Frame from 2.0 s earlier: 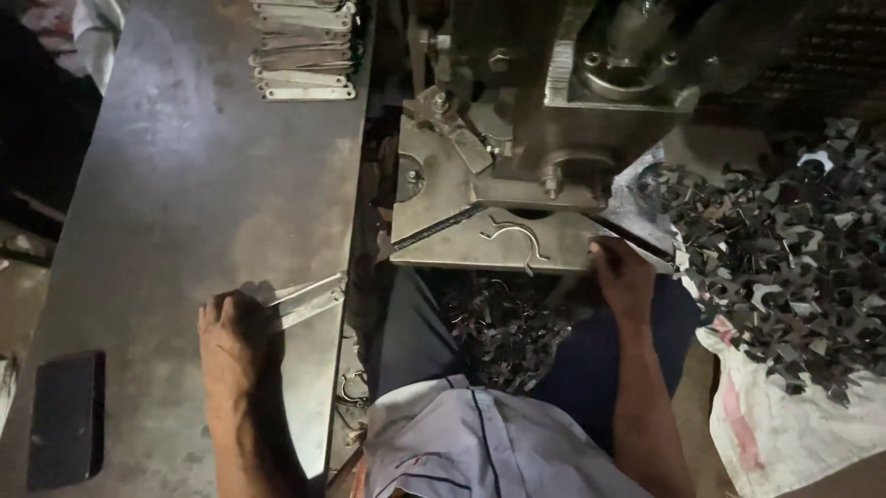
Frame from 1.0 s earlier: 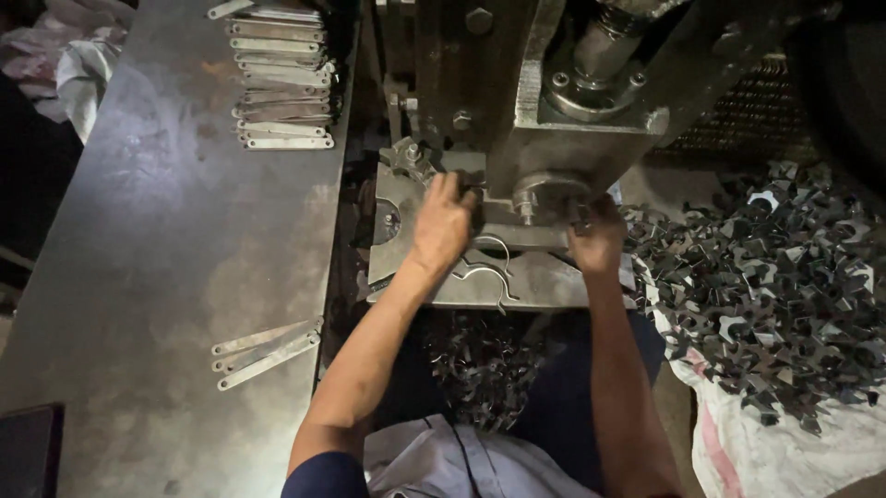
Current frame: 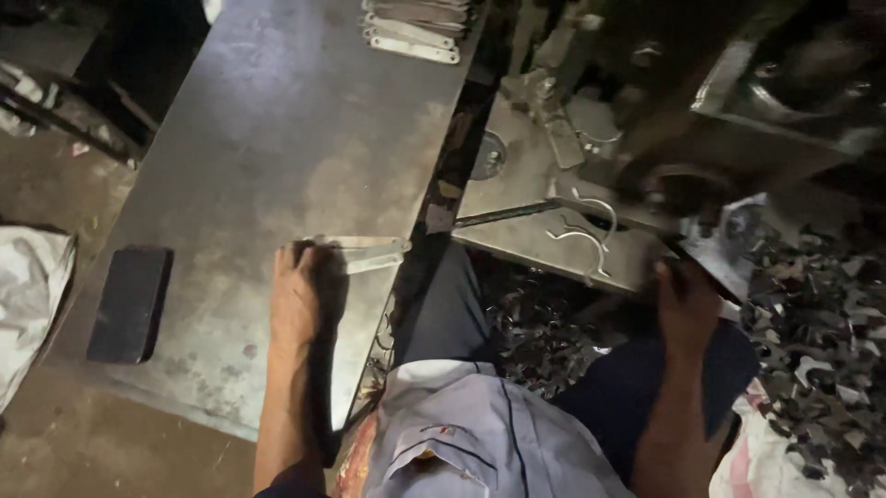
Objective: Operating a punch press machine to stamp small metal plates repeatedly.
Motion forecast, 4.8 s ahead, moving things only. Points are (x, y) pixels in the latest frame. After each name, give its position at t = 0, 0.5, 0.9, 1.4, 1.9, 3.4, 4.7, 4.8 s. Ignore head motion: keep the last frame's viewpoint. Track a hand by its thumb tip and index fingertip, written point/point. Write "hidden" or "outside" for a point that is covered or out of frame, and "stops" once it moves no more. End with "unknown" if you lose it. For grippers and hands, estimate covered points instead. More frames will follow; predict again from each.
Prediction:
flat metal strip with end holes: (356, 242) (486, 215) (623, 161) hidden hidden hidden hidden hidden
flat metal strip with end holes: (368, 264) (368, 264) (368, 264) (368, 264) (364, 262) (632, 166) hidden hidden
flat metal strip with end holes: hidden (351, 233) (351, 233) (351, 233) (351, 233) (351, 233) (442, 209) (510, 206)
left hand: (331, 264)/(328, 250) (481, 197)/(487, 179) (594, 148)/(603, 139) (543, 208)/(564, 184) (329, 278)/(325, 258) (589, 165)/(596, 146) (423, 193)/(432, 163) (494, 168)/(497, 155)
right hand: (662, 267)/(673, 263) (608, 206)/(641, 177) (691, 215)/(685, 200) (715, 214)/(730, 202) (669, 267)/(682, 265) (727, 200)/(731, 185) (629, 225)/(641, 205) (616, 194)/(638, 173)

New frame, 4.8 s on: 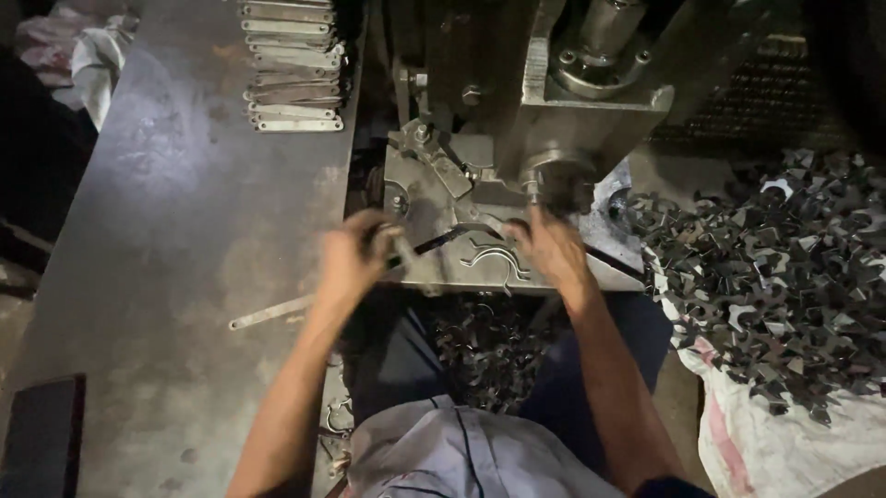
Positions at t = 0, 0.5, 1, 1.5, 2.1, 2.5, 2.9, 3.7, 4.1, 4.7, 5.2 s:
flat metal strip with end holes: (411, 260) (514, 185) (495, 183) hidden hidden hidden hidden hidden hidden hidden hidden
flat metal strip with end holes: (273, 313) (273, 313) (273, 313) (264, 316) (343, 260) (507, 195) (518, 185) hidden hidden hidden hidden
left hand: (388, 231)/(388, 219) (480, 189)/(486, 174) (450, 222)/(462, 192) (248, 328)/(243, 319) (329, 246)/(335, 227) (472, 176)/(477, 170) (486, 187)/(482, 178) (305, 244)/(300, 223) (315, 138)/(295, 97) (333, 97)/(304, 54) (338, 95)/(303, 52)
right hand: (510, 225)/(524, 202) (583, 200)/(581, 198) (630, 212)/(619, 199) (576, 272)/(581, 266) (527, 245)/(530, 220) (554, 226)/(541, 218) (611, 194)/(605, 192) (574, 258)/(582, 258) stops

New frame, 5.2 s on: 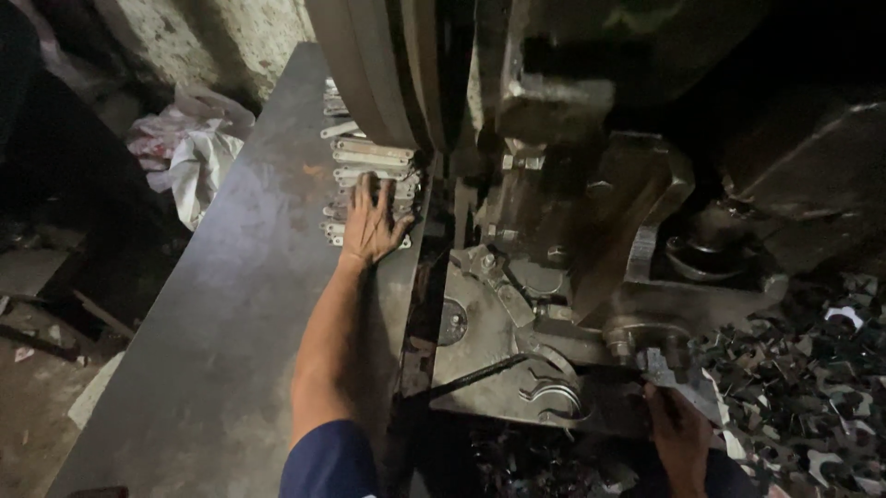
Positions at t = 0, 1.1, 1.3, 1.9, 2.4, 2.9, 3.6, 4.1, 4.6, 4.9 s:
bunch of flat metal strips: (371, 219) (367, 218) (366, 218) (369, 262) (368, 270) (368, 288) (365, 284) (359, 320) (353, 363) (342, 416)
left hand: (411, 218)/(384, 180) (416, 221)/(381, 178) (417, 221)/(382, 181) (414, 266)/(383, 223) (415, 263)/(394, 215) (415, 289)/(395, 242) (403, 267)/(388, 226) (395, 317)/(378, 272) (393, 343)/(377, 299) (389, 402)/(371, 350)

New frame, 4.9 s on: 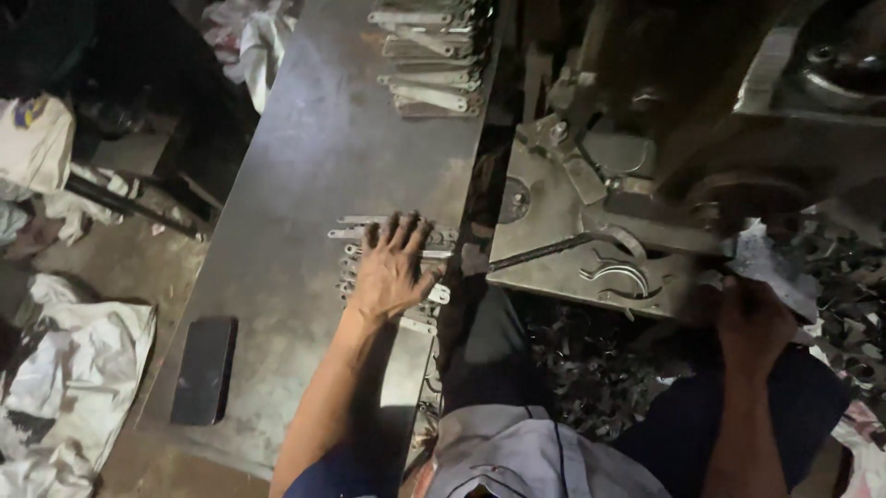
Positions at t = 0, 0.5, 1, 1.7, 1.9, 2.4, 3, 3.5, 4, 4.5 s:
bunch of flat metal strips: (393, 271) (396, 290) (407, 294) (390, 302) stops
flat metal strip with end holes: hidden hidden hidden (399, 257) (389, 261) (579, 247) (637, 205) hidden hidden hidden
left hand: (442, 271)/(424, 223) (451, 257)/(441, 215) (385, 272)/(396, 247) (366, 270)/(366, 257) (351, 270)/(355, 257) (551, 225)/(560, 212) (596, 211)/(603, 192) (615, 218)/(615, 201) (380, 236)/(388, 211) (337, 248)/(340, 245)
right hand: (731, 287)/(736, 291) (737, 292)/(738, 290) (724, 288)/(728, 290) (711, 281)/(725, 282) (707, 279)/(717, 280) (644, 236)/(658, 209) (752, 225)/(757, 200) (785, 223)/(795, 213) (776, 269)/(772, 258) (735, 289)/(742, 281)

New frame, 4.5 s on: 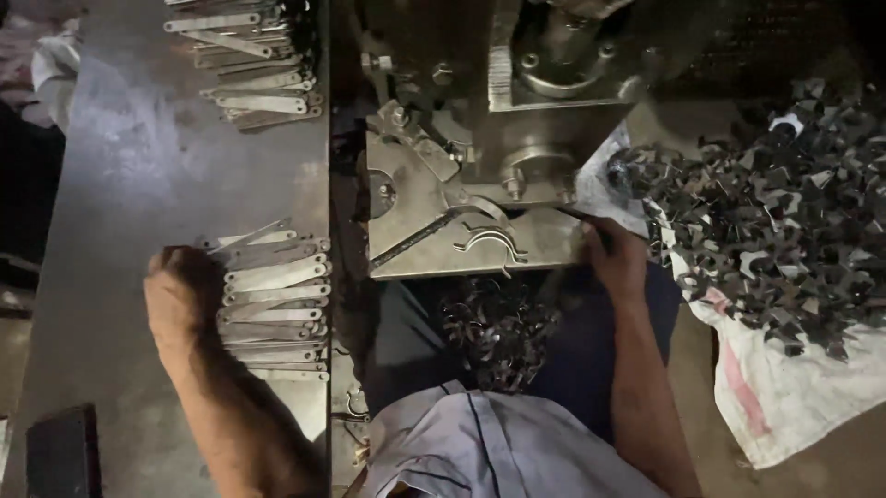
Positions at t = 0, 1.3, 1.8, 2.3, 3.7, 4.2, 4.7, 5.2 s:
flat metal strip with end holes: (251, 235) (480, 151) hidden hidden hidden hidden hidden hidden
flat metal strip with end holes: (257, 241) (257, 241) (249, 241) (224, 222) hidden hidden hidden hidden
flat metal strip with end holes: hidden hidden hidden hidden (281, 254) (240, 230) (481, 178) (504, 167)
left hand: (199, 265)/(202, 261) (442, 180)/(453, 153) (210, 248)/(209, 238) (190, 210)/(190, 210) (253, 251)/(250, 227) (216, 236)/(222, 223) (434, 165)/(437, 153) (471, 174)/(469, 160)
right hand: (587, 230)/(591, 223) (575, 173)/(581, 157) (587, 226)/(593, 219) (573, 225)/(575, 215) (590, 237)/(591, 231) (560, 243)/(562, 233) (520, 194)/(519, 193) (593, 168)/(613, 152)

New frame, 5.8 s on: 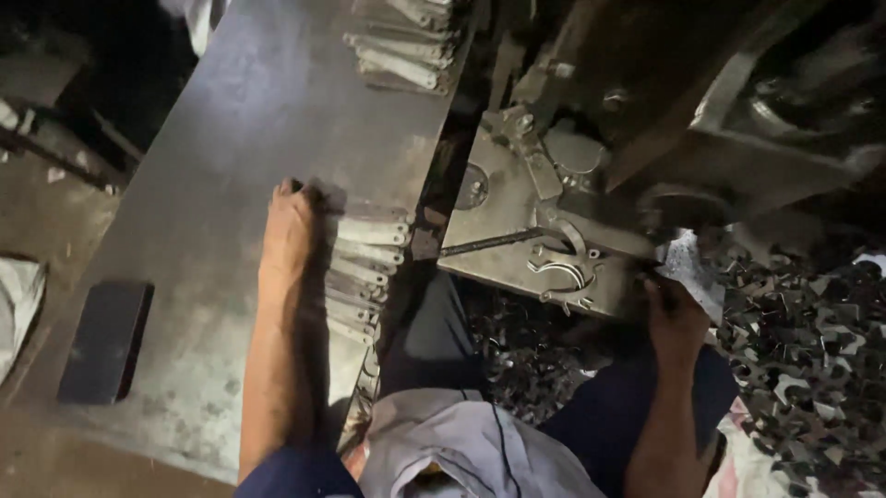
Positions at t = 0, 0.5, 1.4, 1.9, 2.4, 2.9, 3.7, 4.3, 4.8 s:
flat metal strip with end holes: (356, 208) (374, 180) (607, 196) hidden hidden hidden hidden hidden hidden
flat metal strip with end holes: hidden hidden (381, 199) (381, 199) (355, 193) (402, 188) (611, 190) hidden hidden
left hand: (314, 201)/(318, 185) (365, 171)/(373, 154) (575, 189)/(581, 177) (356, 207)/(360, 186) (299, 188)/(309, 195) (334, 190)/(347, 174) (576, 180)/(575, 167) (563, 194)/(574, 173) (327, 214)/(332, 216)
right hand: (650, 280)/(659, 276) (633, 283)/(639, 279) (682, 221)/(701, 209) (665, 295)/(671, 288) (648, 286)/(658, 280) (615, 252)/(627, 245) (665, 216)/(683, 206) (672, 218)/(693, 205) (673, 293)/(672, 291)

